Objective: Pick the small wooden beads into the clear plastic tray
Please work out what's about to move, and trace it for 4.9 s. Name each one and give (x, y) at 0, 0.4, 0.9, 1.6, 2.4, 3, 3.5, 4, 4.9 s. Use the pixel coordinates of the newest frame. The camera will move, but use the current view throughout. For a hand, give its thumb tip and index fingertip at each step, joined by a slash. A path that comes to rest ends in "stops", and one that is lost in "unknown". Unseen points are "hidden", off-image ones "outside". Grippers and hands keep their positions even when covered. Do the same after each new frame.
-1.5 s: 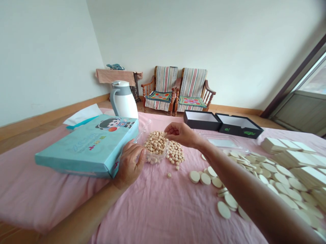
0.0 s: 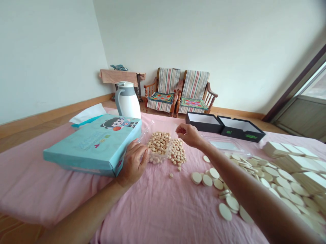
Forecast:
right hand: (180, 135)/(177, 134) (184, 143)/(181, 142) (173, 131)/(172, 129) (184, 141)/(181, 141) (181, 132)/(177, 132) (186, 140)/(182, 141) (179, 129)/(177, 129) (187, 147)/(184, 146) (185, 147)/(181, 146)

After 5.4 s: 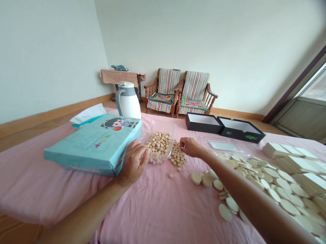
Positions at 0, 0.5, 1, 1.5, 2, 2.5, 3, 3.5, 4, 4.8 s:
small wooden bead: (181, 147) (167, 134) hidden hidden hidden hidden hidden hidden hidden hidden
right hand: (185, 148)/(182, 148) (171, 133)/(171, 133) (185, 151)/(182, 151) (175, 138)/(174, 137) (189, 154)/(184, 154) (177, 139)/(175, 139) (184, 141)/(179, 140) (185, 137)/(183, 137) (176, 135)/(175, 138) (189, 160)/(186, 158)

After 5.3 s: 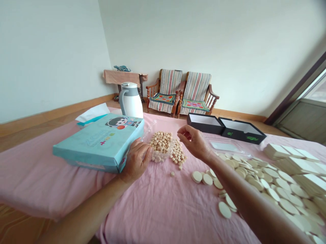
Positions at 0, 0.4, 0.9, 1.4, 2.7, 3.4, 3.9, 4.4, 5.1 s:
left hand: (151, 150)/(153, 154) (162, 166)/(169, 162) (177, 170)/(180, 172) (177, 154)/(183, 152) (192, 160)/(190, 163) (176, 139)/(179, 138) (184, 168)/(183, 171) (184, 158)/(185, 160) (177, 166)/(180, 166)
right hand: (179, 136)/(179, 137) (207, 153)/(205, 154) (211, 154)/(209, 155) (211, 154)/(208, 155) (209, 155)/(206, 157) (210, 155)/(207, 157) (208, 156)/(206, 158) stops

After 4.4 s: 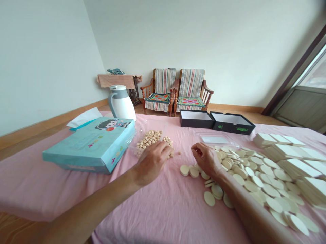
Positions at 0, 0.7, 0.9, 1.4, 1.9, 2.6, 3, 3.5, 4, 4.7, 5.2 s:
small wooden bead: hidden hidden hidden hidden hidden hidden (173, 163) (173, 162) (160, 138) hidden hidden
left hand: (168, 154)/(170, 156) (166, 162)/(169, 162) (167, 161)/(171, 162) (167, 151)/(171, 151) (175, 159)/(176, 161) (172, 159)/(174, 162) (146, 132)/(149, 130) (137, 134)/(139, 135) (136, 138)/(140, 139) stops
right hand: (195, 151)/(192, 152) (194, 152)/(192, 153) (194, 151)/(192, 153) (194, 151)/(192, 153) (194, 151)/(192, 153) (194, 152)/(191, 154) (194, 151)/(192, 153) (177, 162)/(173, 162) (165, 140)/(162, 140) (180, 146)/(177, 146) (173, 139)/(169, 139)

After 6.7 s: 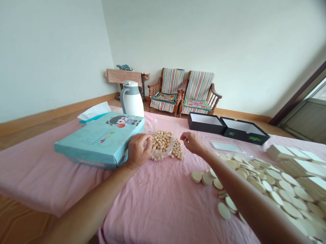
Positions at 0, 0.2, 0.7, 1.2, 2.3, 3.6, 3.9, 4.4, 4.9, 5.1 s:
right hand: (187, 142)/(181, 141) (185, 146)/(180, 145) (184, 133)/(183, 131) (186, 144)/(181, 145) (181, 137)/(178, 137) (186, 157)/(181, 156) (188, 152)/(184, 151) (182, 142)/(180, 143) (184, 161)/(182, 159) (184, 151)/(183, 151)

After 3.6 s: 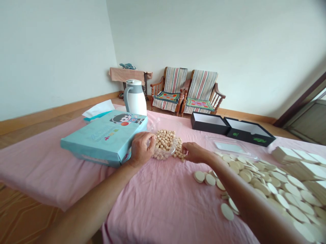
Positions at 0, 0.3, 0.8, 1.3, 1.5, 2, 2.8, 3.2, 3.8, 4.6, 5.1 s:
small wooden bead: hidden hidden hidden hidden hidden hidden hidden (183, 150) (177, 133) hidden hidden
right hand: (188, 157)/(184, 155) (191, 151)/(187, 150) (184, 142)/(182, 142) (187, 160)/(184, 158) (187, 150)/(186, 150) (184, 149)/(182, 151) (180, 137)/(180, 136) (188, 150)/(183, 150) (181, 136)/(178, 135) (184, 145)/(182, 145) (178, 130)/(176, 127)

